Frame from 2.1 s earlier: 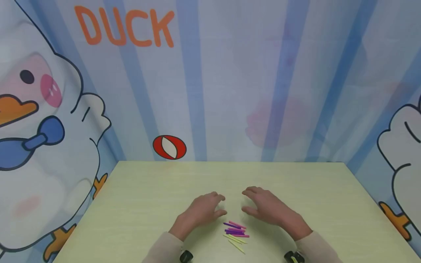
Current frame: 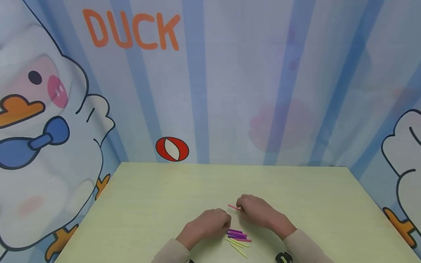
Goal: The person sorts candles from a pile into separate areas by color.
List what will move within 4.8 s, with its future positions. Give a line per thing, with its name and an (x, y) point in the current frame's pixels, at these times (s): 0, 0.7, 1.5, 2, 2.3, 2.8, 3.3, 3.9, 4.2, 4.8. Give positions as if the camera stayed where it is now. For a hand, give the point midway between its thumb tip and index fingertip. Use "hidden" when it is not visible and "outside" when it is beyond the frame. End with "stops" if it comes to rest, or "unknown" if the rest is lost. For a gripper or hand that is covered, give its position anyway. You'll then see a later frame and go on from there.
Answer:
right hand: (237, 203) (237, 196) (236, 196) (237, 196) (238, 197) (239, 208) (240, 221) (242, 227) stops

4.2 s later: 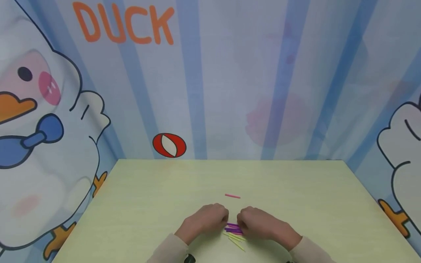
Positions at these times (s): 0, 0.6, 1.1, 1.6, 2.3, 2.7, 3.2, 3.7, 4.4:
purple candle: (232, 224) (227, 220) (215, 218) (204, 215) (196, 217) (196, 218) (194, 219) stops
left hand: (224, 216) (218, 213) (208, 212) (197, 209) (191, 211) (190, 212) (189, 213) (192, 209) (200, 207)

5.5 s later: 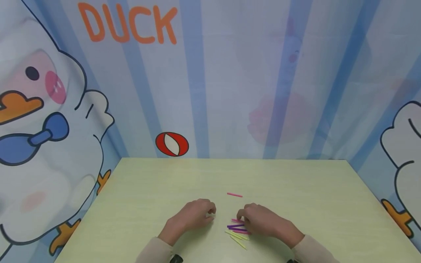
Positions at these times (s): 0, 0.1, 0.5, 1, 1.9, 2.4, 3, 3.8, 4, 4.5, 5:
pink candle: (237, 221) (237, 221) (238, 221) (238, 221) (238, 221) (239, 213) (240, 204) (240, 198) stops
left hand: (214, 210) (216, 210) (223, 214) (226, 219) stops
right hand: (239, 214) (239, 213) (240, 214) (240, 214) (239, 214) (240, 206) (241, 198) (242, 194) stops

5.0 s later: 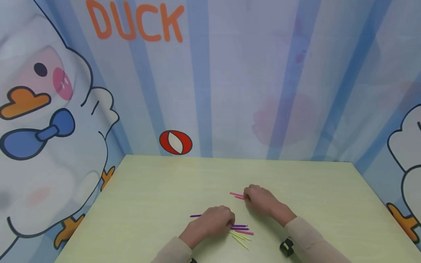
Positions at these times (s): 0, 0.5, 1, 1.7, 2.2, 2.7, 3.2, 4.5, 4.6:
right hand: (243, 194) (243, 193) (244, 193) (244, 198) (243, 206) (243, 213) (241, 222) stops

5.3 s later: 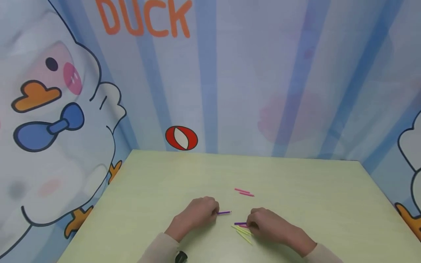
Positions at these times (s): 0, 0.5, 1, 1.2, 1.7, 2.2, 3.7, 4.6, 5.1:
purple candle: (224, 213) (212, 209) (206, 207) (202, 205) (200, 205) (199, 206) hidden hidden (198, 207)
left hand: (214, 207) (205, 205) (199, 204) (196, 203) (194, 202) (194, 203) (205, 202) (224, 210) (230, 214)

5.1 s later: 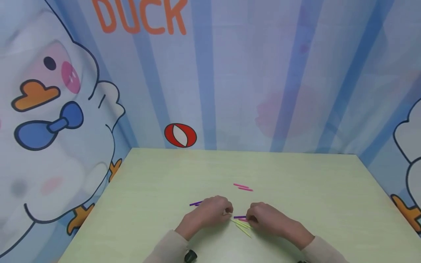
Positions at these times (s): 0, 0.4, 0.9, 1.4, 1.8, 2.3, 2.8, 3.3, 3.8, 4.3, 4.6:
pink candle: (244, 220) (244, 220) (245, 220) (245, 220) (248, 212) (249, 201) (250, 195) (248, 190) stops
right hand: (245, 215) (246, 215) (246, 215) (247, 216) (250, 208) (250, 197) (250, 191) (248, 187) stops

